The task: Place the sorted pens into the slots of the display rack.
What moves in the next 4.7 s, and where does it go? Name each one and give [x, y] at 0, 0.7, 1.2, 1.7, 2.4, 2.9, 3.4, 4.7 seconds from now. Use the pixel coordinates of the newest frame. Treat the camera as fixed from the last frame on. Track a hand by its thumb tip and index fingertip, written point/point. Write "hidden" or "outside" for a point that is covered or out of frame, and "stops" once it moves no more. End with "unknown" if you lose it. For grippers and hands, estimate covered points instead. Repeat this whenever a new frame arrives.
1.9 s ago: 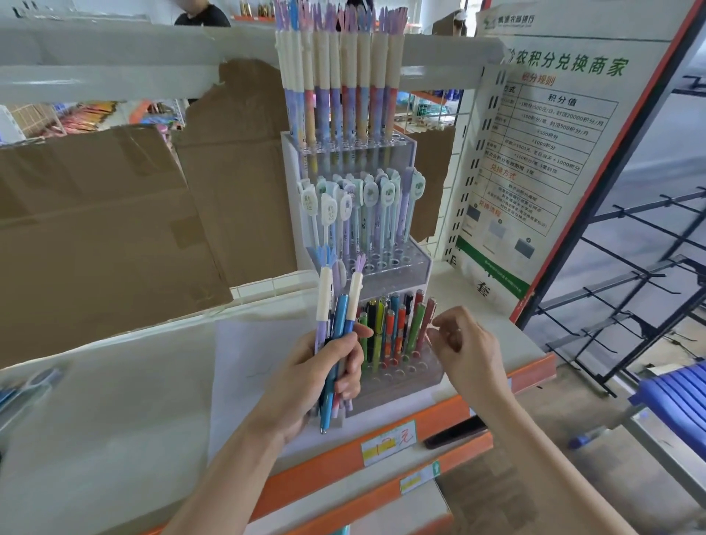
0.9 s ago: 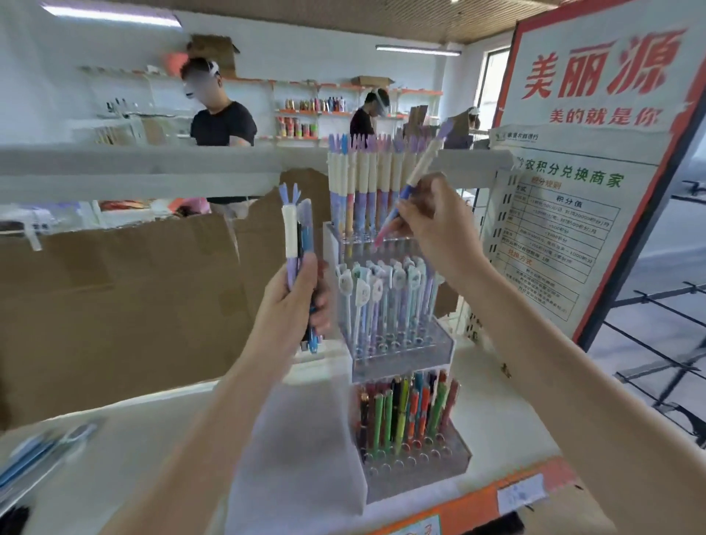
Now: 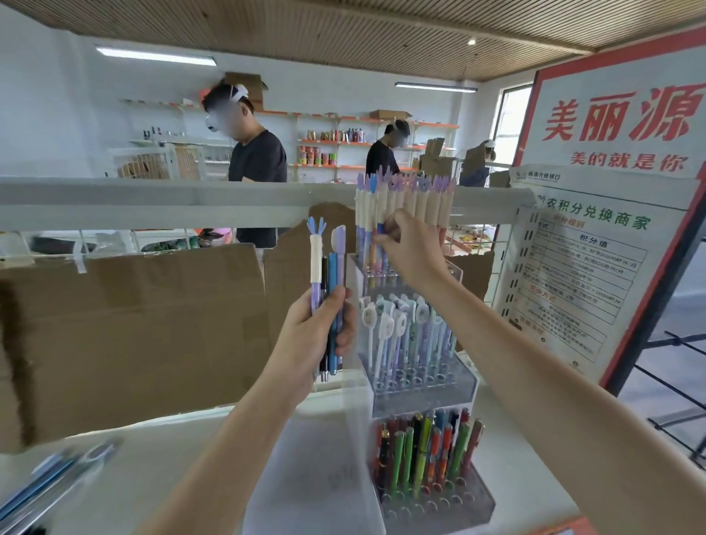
lavender pen with oval clip: [341, 281] [361, 279] [426, 293] [404, 349] stops
light blue metallic pen: [332, 311] [351, 315] [333, 342] [349, 366] [395, 300] [429, 424] [387, 478] [387, 480]
cream pen with blue top and blue barrel: [320, 272] [335, 276] [325, 316] [340, 331] [350, 295] [348, 390] [346, 426] [422, 202]
black pen with silver trim: [324, 328] [340, 330] [321, 371] [339, 394] [344, 354] [338, 447] [329, 493] [335, 343]
cream pen with blue top and purple barrel: [316, 280] [331, 282] [312, 325] [325, 342] [333, 304] [329, 403] [322, 443] [333, 306]
left hand: [342, 288]/[350, 296] [358, 288]/[369, 307] [337, 330]/[351, 341] [357, 352]/[363, 367] [361, 313]/[373, 330] [351, 410]/[347, 437] [349, 454]/[354, 484] [351, 311]/[354, 339]
right hand: [376, 234]/[382, 233] [356, 277]/[360, 292] [417, 299]/[422, 306] [400, 354]/[404, 358] [397, 279]/[396, 287] [421, 427]/[428, 427] [384, 481]/[393, 488] [417, 210]/[418, 215]

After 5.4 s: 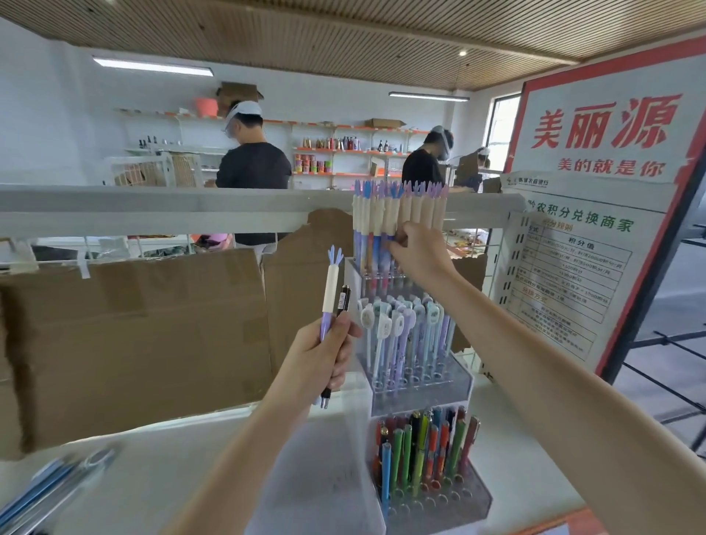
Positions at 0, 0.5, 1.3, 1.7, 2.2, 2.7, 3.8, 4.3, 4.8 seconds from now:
black pen with silver trim: [335, 345] [366, 403] [423, 454] [419, 473] [424, 456] [401, 480] stops
cream pen with blue top and purple barrel: [329, 309] [356, 372] [355, 444] [357, 449] [352, 447] [351, 447] [384, 312] [412, 220] [399, 232]
left hand: [348, 313]/[360, 337] [379, 379]/[387, 413] [376, 451]/[369, 498] [375, 455]/[364, 499] [370, 451]/[368, 500] [370, 452]/[360, 496] [374, 341]/[362, 367] [351, 285]/[352, 291] [360, 274]/[361, 262]
right hand: [390, 241]/[393, 250] [372, 365]/[372, 383] [426, 440]/[438, 456] [420, 465]/[436, 477] [424, 447]/[440, 462] [408, 476]/[419, 482] [380, 310]/[382, 319] [410, 220]/[412, 223] [396, 237]/[402, 241]

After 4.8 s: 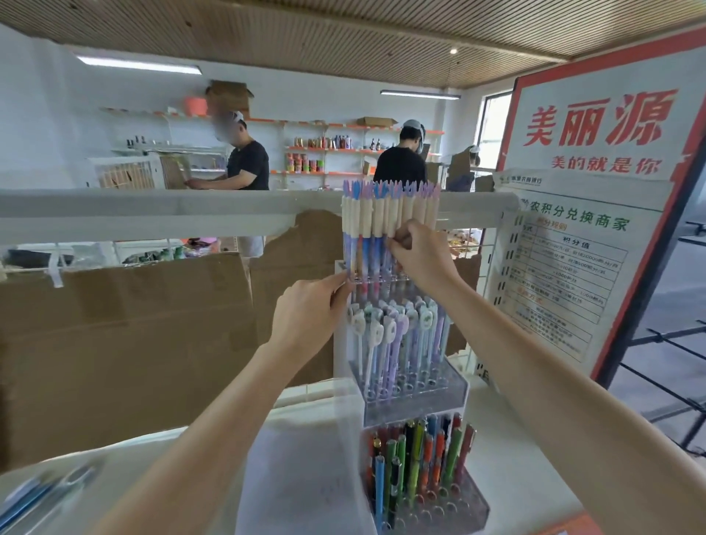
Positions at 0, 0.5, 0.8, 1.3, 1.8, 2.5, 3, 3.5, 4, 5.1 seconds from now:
bunch of blue and pastel pens: [35, 500] [35, 500] [35, 500] [35, 500] [9, 524] outside outside outside outside outside
left hand: [350, 278]/[352, 266] [297, 367]/[299, 383] [173, 480]/[172, 500] outside outside outside outside [74, 529]/outside [53, 513]/outside outside
right hand: [387, 239]/[393, 243] [317, 336]/[319, 336] [210, 453]/[207, 447] outside outside outside/[112, 526] outside outside outside outside

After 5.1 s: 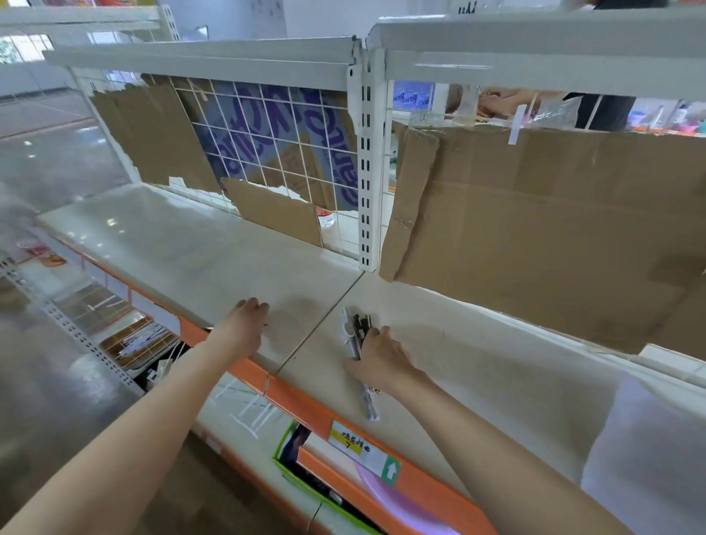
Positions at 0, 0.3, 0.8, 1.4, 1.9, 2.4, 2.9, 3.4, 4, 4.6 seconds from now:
bunch of blue and pastel pens: [360, 364] [380, 360] [404, 363] [422, 366] [478, 389] [545, 433] [554, 445] stops
bunch of black pens: [367, 351] [386, 349] [408, 350] [427, 351] [487, 374] [557, 421] [564, 430] stops
silver metal pen: [236, 328] [269, 329] [324, 332] [370, 336] [414, 341] [481, 386] [492, 386] stops
left hand: [251, 322]/[259, 315] [332, 321]/[330, 322] [354, 336]/[345, 322] [336, 331]/[345, 320] [430, 317]/[429, 344] [508, 338]/[514, 360] [511, 329]/[505, 367] [509, 348]/[511, 369] [507, 347]/[513, 370] [504, 332]/[500, 360]
right hand: [348, 357]/[369, 342] [370, 356]/[386, 341] [391, 360]/[409, 344] [420, 366]/[430, 346] [468, 386]/[488, 378] [531, 427]/[555, 425] [542, 442]/[564, 436] stops

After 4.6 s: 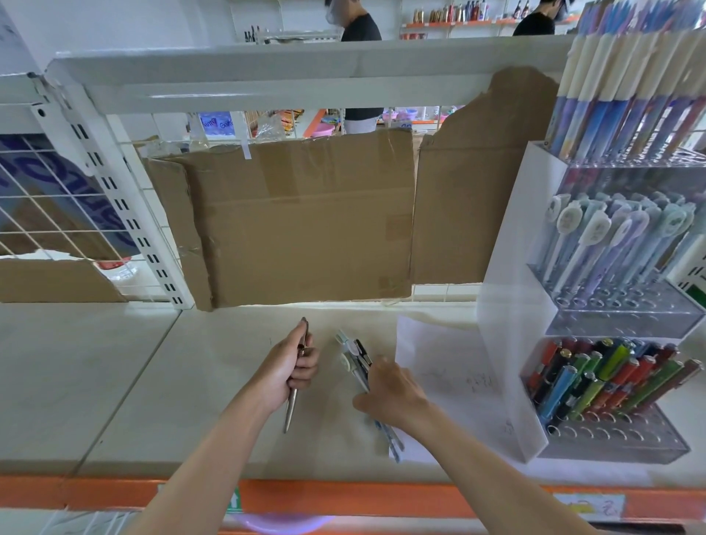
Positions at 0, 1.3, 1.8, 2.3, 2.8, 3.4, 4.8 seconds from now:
bunch of blue and pastel pens: [370, 395] [369, 394] [371, 393] [344, 373] [303, 357] [328, 345] [458, 320]
bunch of black pens: [371, 378] [372, 377] [373, 375] [348, 362] [313, 348] [337, 346] [453, 329]
silver metal pen: [296, 375] [304, 376] [310, 376] [341, 390] hidden hidden hidden
left hand: [306, 320]/[306, 345] [305, 322]/[310, 347] [312, 331]/[324, 349] [307, 325]/[360, 340] [317, 335]/[321, 341] [345, 346]/[339, 351] [489, 297]/[488, 303]
right hand: [361, 397]/[375, 382] [360, 397]/[373, 378] [361, 394]/[375, 382] [336, 382]/[351, 365] [322, 380]/[314, 341] [325, 302]/[307, 308] [482, 277]/[497, 296]

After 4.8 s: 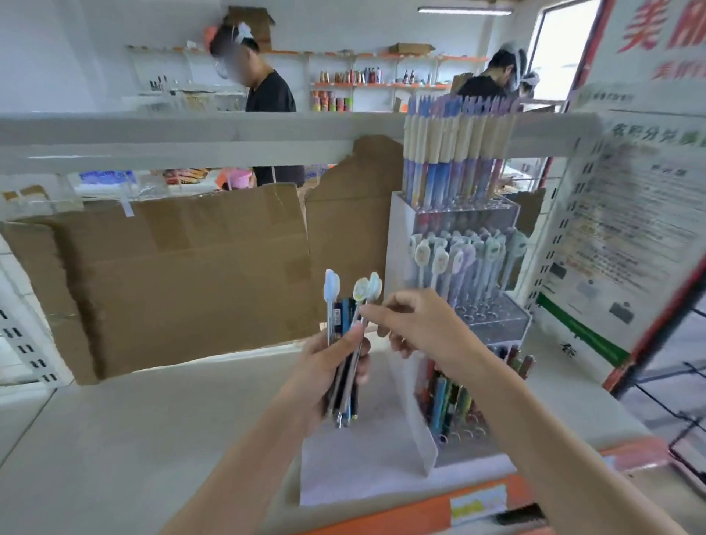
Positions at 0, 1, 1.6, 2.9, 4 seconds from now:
bunch of blue and pastel pens: [343, 353] [388, 351] [390, 350] [398, 345] [405, 377]
bunch of black pens: [339, 362] [401, 354] [403, 355] [413, 346] [417, 376]
pale green pen with oval clip: [364, 322] [478, 268] [471, 283] stops
whitish pen with yellow-green oval clip: [353, 336] [395, 335] [398, 333] [502, 264] [487, 284]
slim black pen: hidden [402, 350] [404, 350] [418, 337] [491, 349]
left hand: [365, 328]/[368, 333] [404, 319]/[412, 328] [409, 321]/[414, 329] [427, 322]/[427, 321] [428, 353]/[442, 370]
right hand: [358, 311]/[373, 326] [467, 277]/[471, 278] [461, 292]/[469, 290] [497, 248]/[493, 258] [485, 330]/[495, 348]

